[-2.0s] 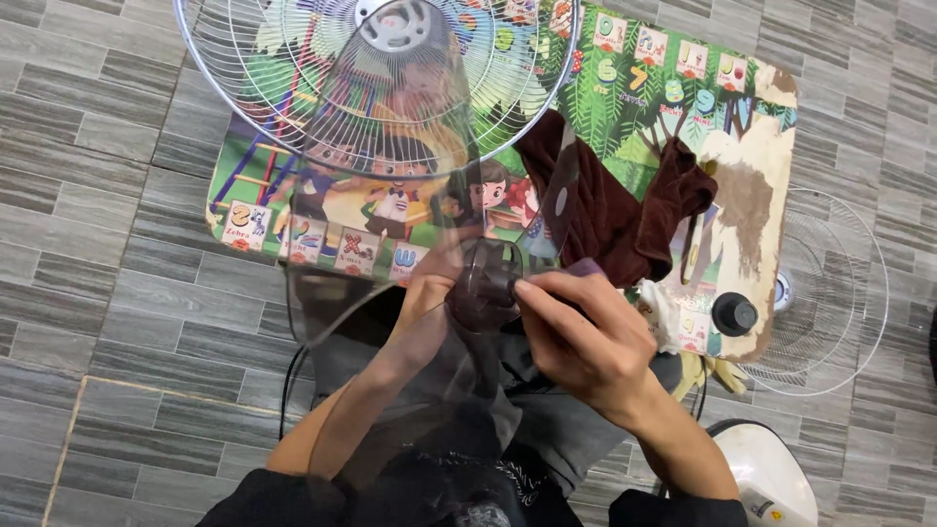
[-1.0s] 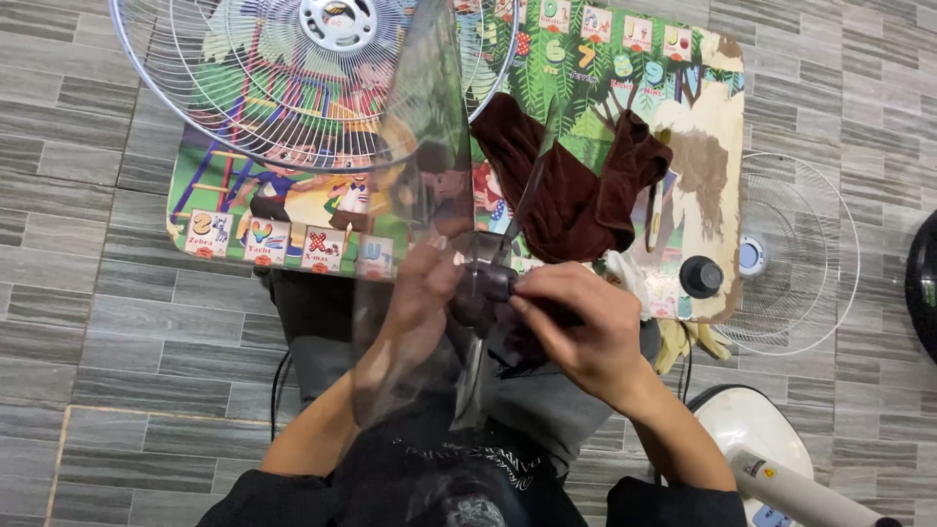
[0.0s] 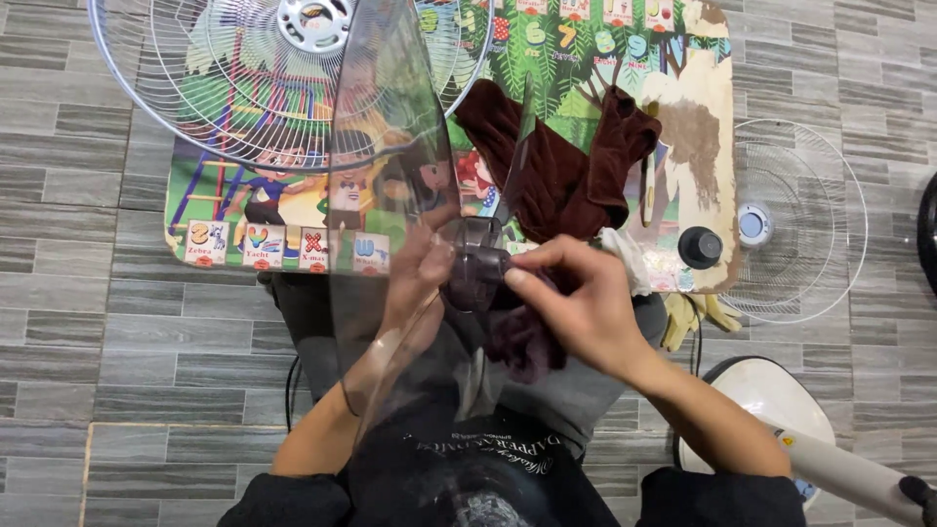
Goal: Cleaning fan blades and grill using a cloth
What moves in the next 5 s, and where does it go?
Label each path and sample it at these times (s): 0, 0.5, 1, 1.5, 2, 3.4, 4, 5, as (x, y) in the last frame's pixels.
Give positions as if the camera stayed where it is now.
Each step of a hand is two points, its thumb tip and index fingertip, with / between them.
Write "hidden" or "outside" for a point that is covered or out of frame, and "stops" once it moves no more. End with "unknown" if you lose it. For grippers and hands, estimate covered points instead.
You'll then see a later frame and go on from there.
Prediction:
translucent gray fan blade: (473, 265) (464, 264) (466, 282) (459, 322) (466, 332) (465, 292) (478, 293) (476, 337)
purple cloth: (527, 334) (512, 314) (529, 340) (530, 370) (523, 371) (511, 393) (549, 376) (517, 365)
left hand: (454, 254)/(469, 205) (440, 249)/(459, 199) (445, 293)/(439, 324) (430, 339)/(442, 259) (422, 312)/(461, 250) (413, 272)/(442, 238) (431, 255)/(448, 238) (453, 329)/(477, 260)
right hand: (511, 280)/(515, 265) (516, 260)/(507, 250) (519, 305)/(526, 290) (509, 349)/(509, 339) (517, 357)/(506, 348) (522, 379)/(498, 349) (524, 334)/(526, 335) (533, 352)/(530, 338)

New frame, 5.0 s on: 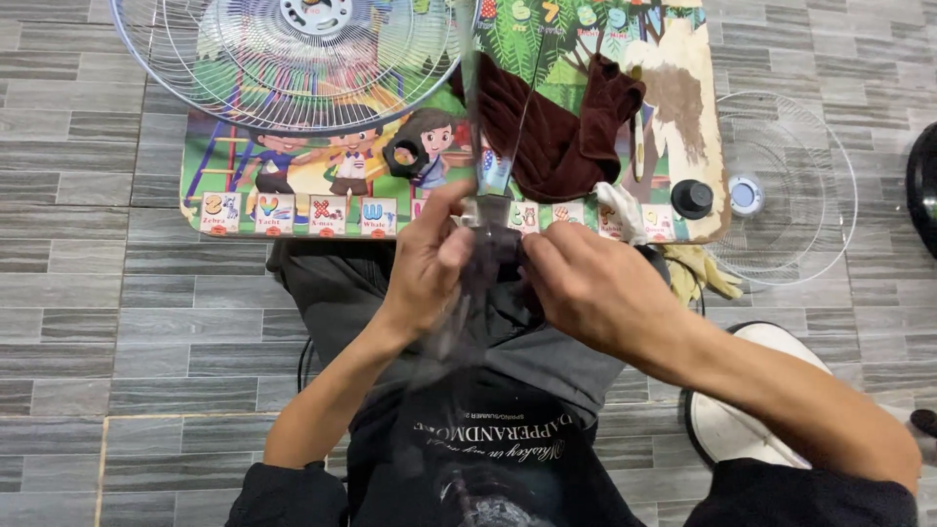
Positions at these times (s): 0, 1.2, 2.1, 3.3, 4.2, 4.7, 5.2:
translucent gray fan blade: (486, 246) (314, 288) (404, 210) (359, 255) (244, 260) (299, 280) (367, 268)
purple cloth: (524, 287) (666, 97) (555, 118) stops
left hand: (466, 233)/(482, 182) (235, 263)/(330, 223) (344, 179)/(396, 159) (323, 237)/(339, 250) (189, 273)/(222, 265) (252, 272)/(288, 296) (339, 258)/(337, 290)
right hand: (537, 256)/(533, 244) (666, 73)/(682, 23) (596, 148)/(568, 162) (626, 204)/(555, 195) (577, 257)/(580, 245) (607, 348)/(619, 345) (629, 307)/(688, 313)

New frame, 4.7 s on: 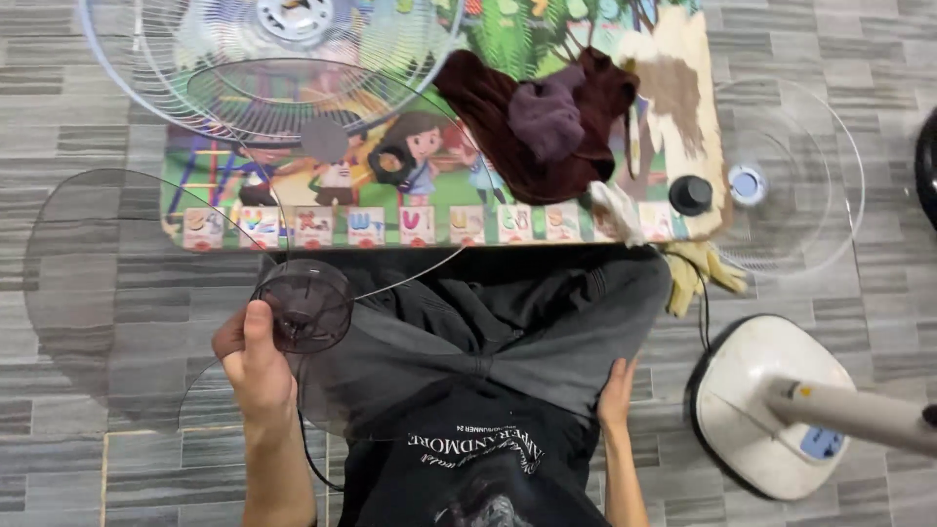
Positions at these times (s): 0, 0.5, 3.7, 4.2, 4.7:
translucent gray fan blade: (305, 305) (372, 290) (94, 376) (123, 362) (145, 364)
left hand: (256, 298)/(293, 320) (344, 281)/(343, 313) (69, 401)/(115, 409) (88, 380)/(143, 372) (114, 378)/(157, 365)
right hand: (618, 358)/(630, 354) (641, 320)/(703, 327) unknown

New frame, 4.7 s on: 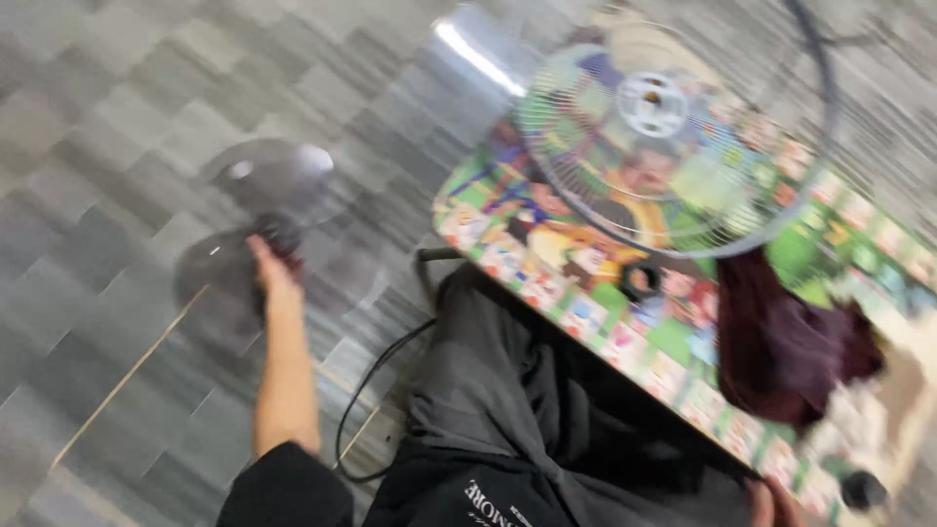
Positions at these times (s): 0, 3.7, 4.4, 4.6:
translucent gray fan blade: (274, 237) hidden (797, 331) (797, 331)
left hand: (249, 234)/(279, 242) outside outside/(812, 502) (790, 461)/(821, 408)

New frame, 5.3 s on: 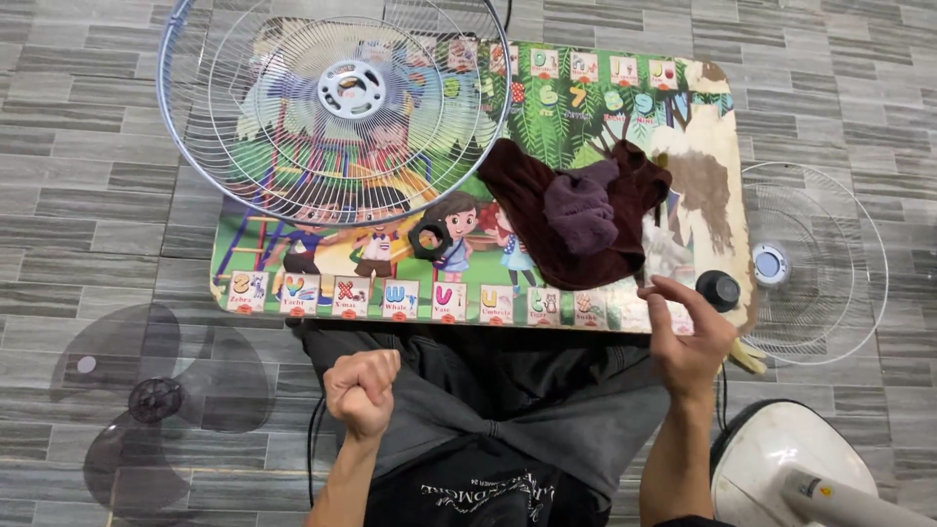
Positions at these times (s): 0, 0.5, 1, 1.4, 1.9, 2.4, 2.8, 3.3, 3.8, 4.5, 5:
purple cloth: (581, 208) (581, 208) (577, 220) (560, 238) stops
small wooden-handled brush: hidden hidden hidden hidden (686, 205) (745, 193) (649, 257) (646, 277) (622, 183) (542, 82) (615, 160)
blue-rimmed wire fan grill: (351, 89) (351, 89) (351, 89) (351, 89) (351, 89) (351, 89) (351, 89) (351, 89) (351, 89) (375, 79) (354, 55)
left hand: (383, 388)/(372, 403) (331, 378)/(326, 395) (449, 353)/(439, 351) (571, 234)/(551, 233) (530, 243)/(522, 197) (417, 267)/(415, 260) (615, 258)/(618, 221) (612, 257)/(611, 223) (216, 173)/(209, 180) (205, 98)/(199, 107) (189, 98)/(200, 89)
right hand: (654, 299)/(657, 277) (738, 231)/(749, 219) (580, 232)/(580, 213) (639, 246)/(644, 220) (681, 218)/(688, 226) (733, 196)/(743, 193) (658, 303)/(659, 279) (653, 317)/(656, 304) (588, 212)/(612, 241) (527, 129)/(545, 146) (589, 209)/(590, 217)

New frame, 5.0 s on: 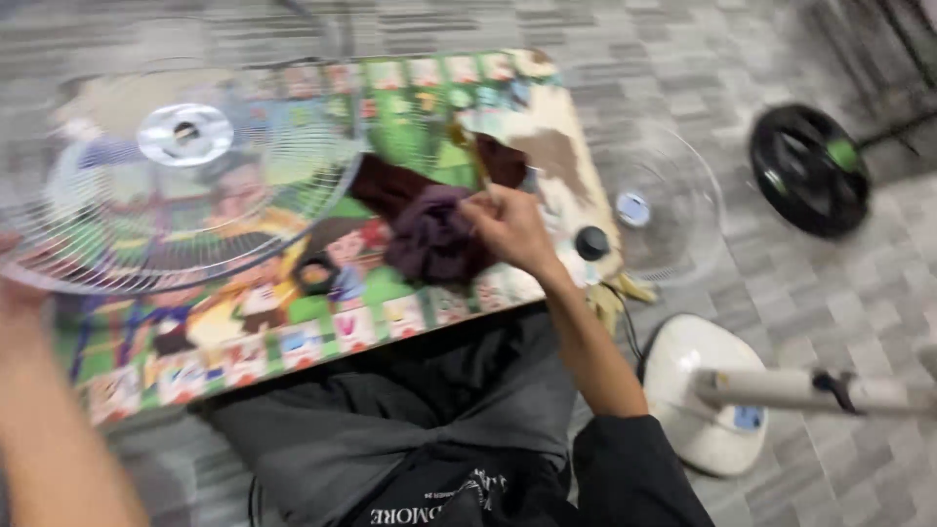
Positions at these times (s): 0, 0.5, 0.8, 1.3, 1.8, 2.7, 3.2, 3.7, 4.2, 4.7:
small wooden-handled brush: (474, 165) (609, 184) (813, 275) (699, 248) (330, 179) (318, 74) (314, 40) (350, 133) (360, 172) (289, 168)
blue-rimmed wire fan grill: (186, 135) (268, 19) (579, 135) (568, 148) (394, 76) (372, 79) (385, 102) (401, 119) (390, 132) (379, 120)
left hand: outside/(1, 223) (135, 179)/(169, 158) (388, 199)/(404, 189) (389, 219)/(398, 207) (235, 244)/(253, 240) (222, 241)/(251, 233) (226, 246)/(250, 244) (222, 256)/(237, 240) (195, 249)/(221, 257) (174, 252)/(205, 255)
right hand: (469, 215)/(473, 221) (575, 219)/(571, 221) (737, 279)/(737, 297) (690, 277)/(677, 290) (392, 185)/(373, 162) (356, 143)/(329, 107) (357, 96)/(353, 76) (375, 129)/(351, 113) (393, 152)/(360, 138) (348, 174)/(302, 168)

